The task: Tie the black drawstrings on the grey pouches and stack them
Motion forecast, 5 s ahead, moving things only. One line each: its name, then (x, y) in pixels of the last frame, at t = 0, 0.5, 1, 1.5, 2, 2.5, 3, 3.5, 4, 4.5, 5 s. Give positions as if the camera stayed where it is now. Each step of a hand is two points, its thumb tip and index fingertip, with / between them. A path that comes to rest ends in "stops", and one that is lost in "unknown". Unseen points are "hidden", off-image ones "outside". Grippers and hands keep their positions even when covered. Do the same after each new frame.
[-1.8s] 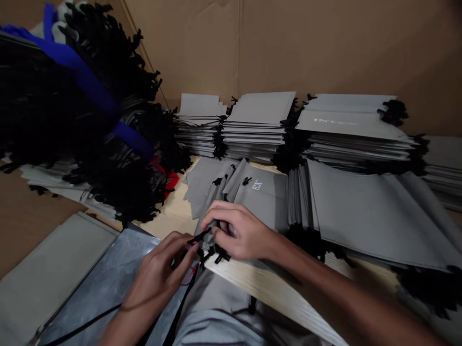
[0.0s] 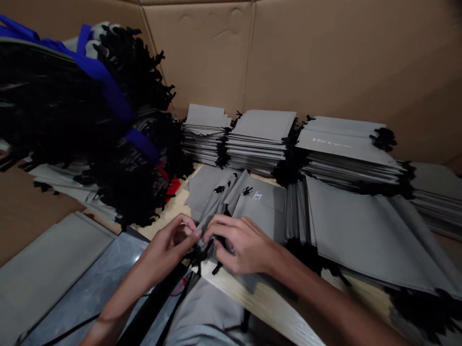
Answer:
left hand: (201, 229)/(197, 232) (193, 245)/(189, 240) (192, 249)/(193, 243) (192, 250)/(194, 242) (191, 247)/(197, 238) (193, 246)/(196, 237) (193, 246)/(188, 234) (195, 251)/(192, 238) (195, 253)/(193, 238) (184, 250)/(184, 237) (192, 254)/(196, 251)
right hand: (217, 245)/(205, 245) (209, 245)/(203, 243) (208, 243)/(200, 241) (205, 243)/(198, 242) (204, 244)/(197, 243) (204, 243)/(196, 241) (203, 244)/(196, 241) (203, 249)/(201, 246) (205, 250)/(203, 250) (211, 251)/(203, 248) (210, 251)/(202, 248)

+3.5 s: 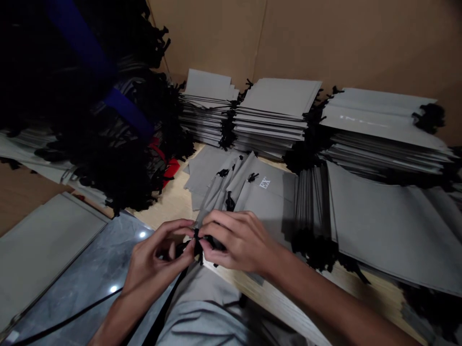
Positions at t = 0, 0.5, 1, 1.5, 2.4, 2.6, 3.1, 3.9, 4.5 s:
left hand: (195, 240)/(191, 225) (194, 242)/(192, 226) (182, 239)/(182, 225) (191, 243)/(195, 241) (191, 244)/(199, 243) (189, 244)/(199, 244) (184, 252)/(192, 254) (195, 246)/(196, 243) (202, 233)/(197, 234)
right hand: (203, 239)/(201, 235) (206, 239)/(203, 239) (212, 241)/(204, 237) (211, 241)/(202, 237) (205, 245)/(199, 238) (203, 247)/(198, 240) (202, 254)/(204, 250) (210, 246)/(201, 240) (207, 240)/(203, 232)

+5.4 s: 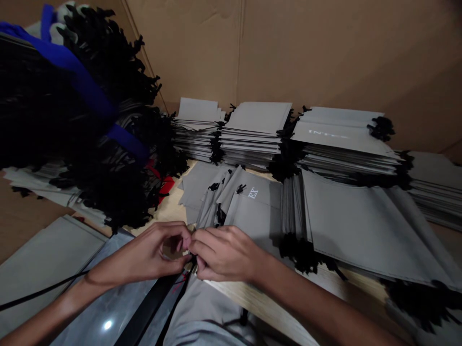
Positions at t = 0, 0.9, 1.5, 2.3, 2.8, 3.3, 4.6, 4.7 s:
left hand: (183, 253)/(186, 253) (188, 258)/(185, 256) (192, 258)/(193, 246) (178, 257)/(185, 250) (184, 259)/(185, 242) (182, 254)/(183, 251) (179, 260)/(180, 258) (180, 260)/(180, 259)
right hand: (198, 257)/(195, 249) (203, 257)/(195, 248) (195, 255)/(190, 247) (190, 255)/(184, 246) (190, 253)/(185, 247) (189, 254)/(188, 249) (186, 257)/(187, 252) (186, 258)/(186, 254)

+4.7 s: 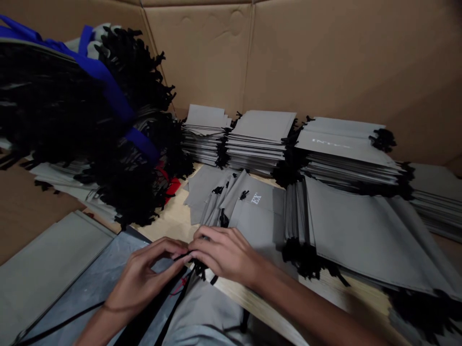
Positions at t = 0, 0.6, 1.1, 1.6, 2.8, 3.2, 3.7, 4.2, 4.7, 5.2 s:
left hand: (186, 257)/(186, 257) (184, 255)/(182, 261) (177, 263)/(177, 257) (180, 260)/(180, 263) (180, 260)/(189, 251) (179, 262)/(189, 252) (185, 255)/(188, 261) (184, 254)/(186, 249) (185, 251)/(181, 264) (192, 231)/(183, 248)
right hand: (192, 256)/(191, 253) (197, 254)/(190, 254) (191, 252)/(190, 250) (192, 253)/(189, 249) (191, 253)/(190, 249) (192, 252)/(189, 250) (194, 251)/(192, 254) (191, 252)/(191, 248) (192, 257)/(192, 260) (196, 242)/(199, 251)

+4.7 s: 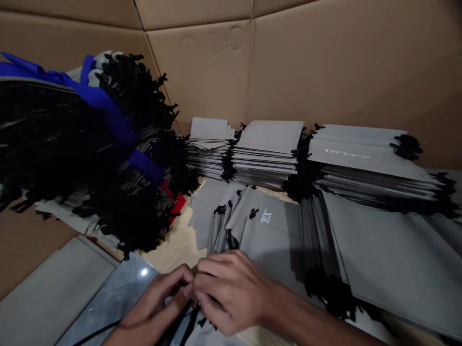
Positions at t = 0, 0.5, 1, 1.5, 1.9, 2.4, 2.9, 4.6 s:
grey pouch with black drawstring: (214, 237) (218, 231) (218, 232) (218, 233) (218, 232) (218, 235) (218, 235) (238, 223)
left hand: (194, 285)/(190, 301) (201, 260)/(191, 280) (187, 269)/(179, 286) (187, 270)/(175, 291) (191, 263)/(173, 287) (192, 258)/(176, 282) (193, 286)/(191, 293) unknown
right hand: (202, 294)/(203, 298) (206, 275)/(210, 287) (201, 283)/(204, 286) (201, 285)/(203, 287) (202, 285)/(206, 289) (205, 286)/(209, 292) (201, 289)/(206, 291) (218, 251)/(213, 265)

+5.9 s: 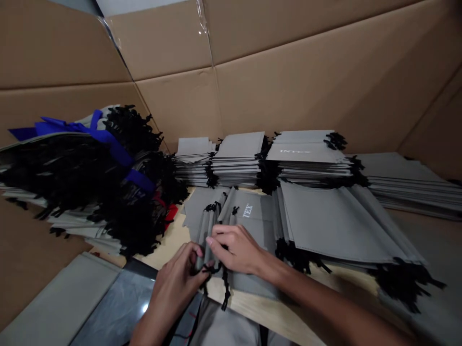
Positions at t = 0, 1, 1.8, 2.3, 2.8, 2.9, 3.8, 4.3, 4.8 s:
grey pouch with black drawstring: (205, 234) (206, 235) (209, 229) (208, 225) (208, 217) (207, 216) (203, 227) stops
left hand: (208, 263)/(202, 261) (194, 275)/(202, 275) (195, 270)/(200, 272) (200, 262)/(197, 265) (197, 248)/(191, 256) (196, 248)/(189, 257) (195, 253)/(194, 259) stops
right hand: (209, 240)/(215, 256) (212, 234)/(219, 255) (212, 233)/(219, 251) (208, 249)/(211, 256) (202, 247)/(202, 249) (202, 244)/(202, 248) (204, 258)/(198, 256) stops

